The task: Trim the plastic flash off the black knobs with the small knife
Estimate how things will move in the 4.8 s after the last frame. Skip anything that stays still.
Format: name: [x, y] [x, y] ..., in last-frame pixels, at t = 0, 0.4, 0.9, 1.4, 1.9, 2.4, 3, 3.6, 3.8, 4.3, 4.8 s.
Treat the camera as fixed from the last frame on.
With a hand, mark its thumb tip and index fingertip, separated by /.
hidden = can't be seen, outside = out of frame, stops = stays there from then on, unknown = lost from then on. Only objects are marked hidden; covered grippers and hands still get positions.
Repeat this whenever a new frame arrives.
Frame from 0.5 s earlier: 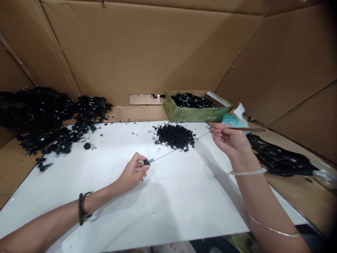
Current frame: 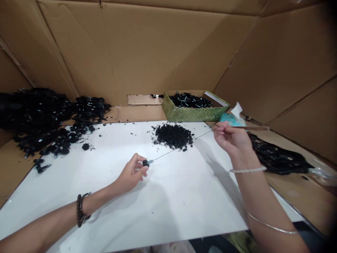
black knob with metal bolt: [146, 163] [148, 163] [150, 164] [140, 155] [149, 164] [150, 167] [150, 169] [145, 159] [147, 161] [150, 164] [150, 166]
small knife with tan handle: [241, 128] [208, 149] [166, 175] [167, 172] [164, 166] [161, 159] [168, 182] stops
thin curly strand of black plastic flash: [178, 148] [162, 160] [157, 163] [151, 160] hidden hidden [158, 164] [153, 165] [153, 166] [158, 176] [158, 176]
left hand: [148, 165]/[145, 164] [150, 162]/[146, 165] [149, 164]/[147, 167] [139, 151]/[136, 159] [149, 162]/[147, 165] [151, 167]/[147, 166] [150, 171]/[150, 168] [145, 159]/[144, 162] [145, 160]/[146, 163] [151, 166]/[148, 166] [151, 166]/[148, 166]
right hand: [220, 128]/[230, 124] [168, 147]/[172, 153] [155, 166]/[151, 155] [170, 160]/[158, 156] [150, 172]/[150, 164] [152, 171]/[162, 182] [162, 159]/[175, 169] [156, 170]/[166, 183] [155, 170]/[159, 175] [152, 165]/[153, 165] [152, 166]/[156, 168]

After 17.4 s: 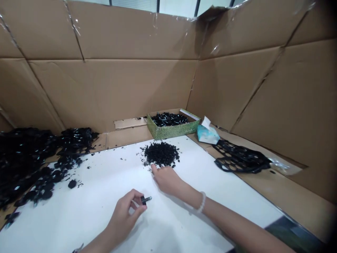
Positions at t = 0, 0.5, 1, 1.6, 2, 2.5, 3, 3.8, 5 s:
small knife with tan handle: [156, 169] [159, 185] [158, 195] [155, 197] [158, 190] [157, 194] [155, 197] [157, 189] [159, 182]
black knob with metal bolt: [144, 200] [135, 189] [136, 191] [137, 196] [137, 195] [136, 196] [136, 197] [138, 192] [137, 193]
left hand: [145, 203]/[143, 200] [137, 191]/[134, 190] [137, 191]/[134, 191] [137, 190]/[134, 202] [138, 192]/[135, 199] [135, 188]/[134, 203] [136, 189]/[134, 203] [139, 195]/[136, 193] [136, 195]/[136, 194]
right hand: [157, 177]/[153, 167] [156, 171]/[149, 174] [149, 190]/[142, 186] [145, 192]/[143, 195] [150, 182]/[148, 183] [144, 191]/[143, 186] [142, 193]/[142, 193] [147, 181]/[148, 184] [148, 176]/[151, 183]

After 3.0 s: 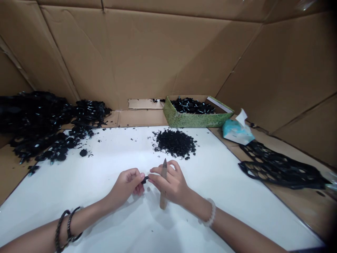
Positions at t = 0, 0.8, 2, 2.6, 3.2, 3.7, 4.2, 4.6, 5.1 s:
small knife with tan handle: [164, 185] [167, 178] [171, 171] [190, 160] [169, 169] [163, 180] [163, 181] [178, 196] [182, 203]
left hand: [145, 173]/[141, 185] [148, 180]/[144, 176] [144, 178]/[144, 177] [143, 176]/[143, 176] [145, 176]/[144, 175] [147, 181]/[145, 172] [146, 176]/[144, 177] [145, 176]/[142, 175] [146, 175]/[141, 176]
right hand: [151, 178]/[151, 178] [158, 167]/[158, 170] [162, 164]/[162, 170] [179, 146]/[179, 150] [162, 162]/[159, 160] [153, 177]/[152, 176] [155, 177]/[152, 178] [164, 183]/[156, 167] [169, 190]/[160, 191]

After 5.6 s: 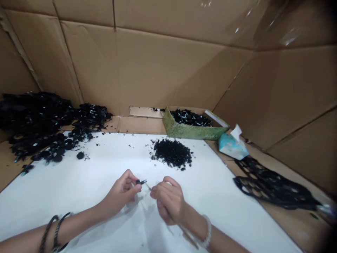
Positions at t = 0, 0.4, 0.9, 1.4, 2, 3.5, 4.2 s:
small knife with tan handle: [173, 217] [168, 219] [164, 203] [161, 192] [163, 192] [164, 177] [158, 191]
black knob with metal bolt: [140, 183] [139, 183] [140, 186] [140, 188] [142, 193] [139, 182] [137, 181]
left hand: [140, 183]/[135, 184] [140, 184]/[135, 184] [141, 189]/[138, 186] [141, 190]/[139, 186] [139, 197]/[142, 191] [137, 180]/[140, 182] [136, 177]/[139, 182]
right hand: [159, 200]/[150, 200] [157, 201]/[150, 201] [154, 188]/[149, 188] [148, 187]/[148, 186] [148, 190]/[148, 195] [152, 176]/[154, 184] [147, 187]/[145, 179]

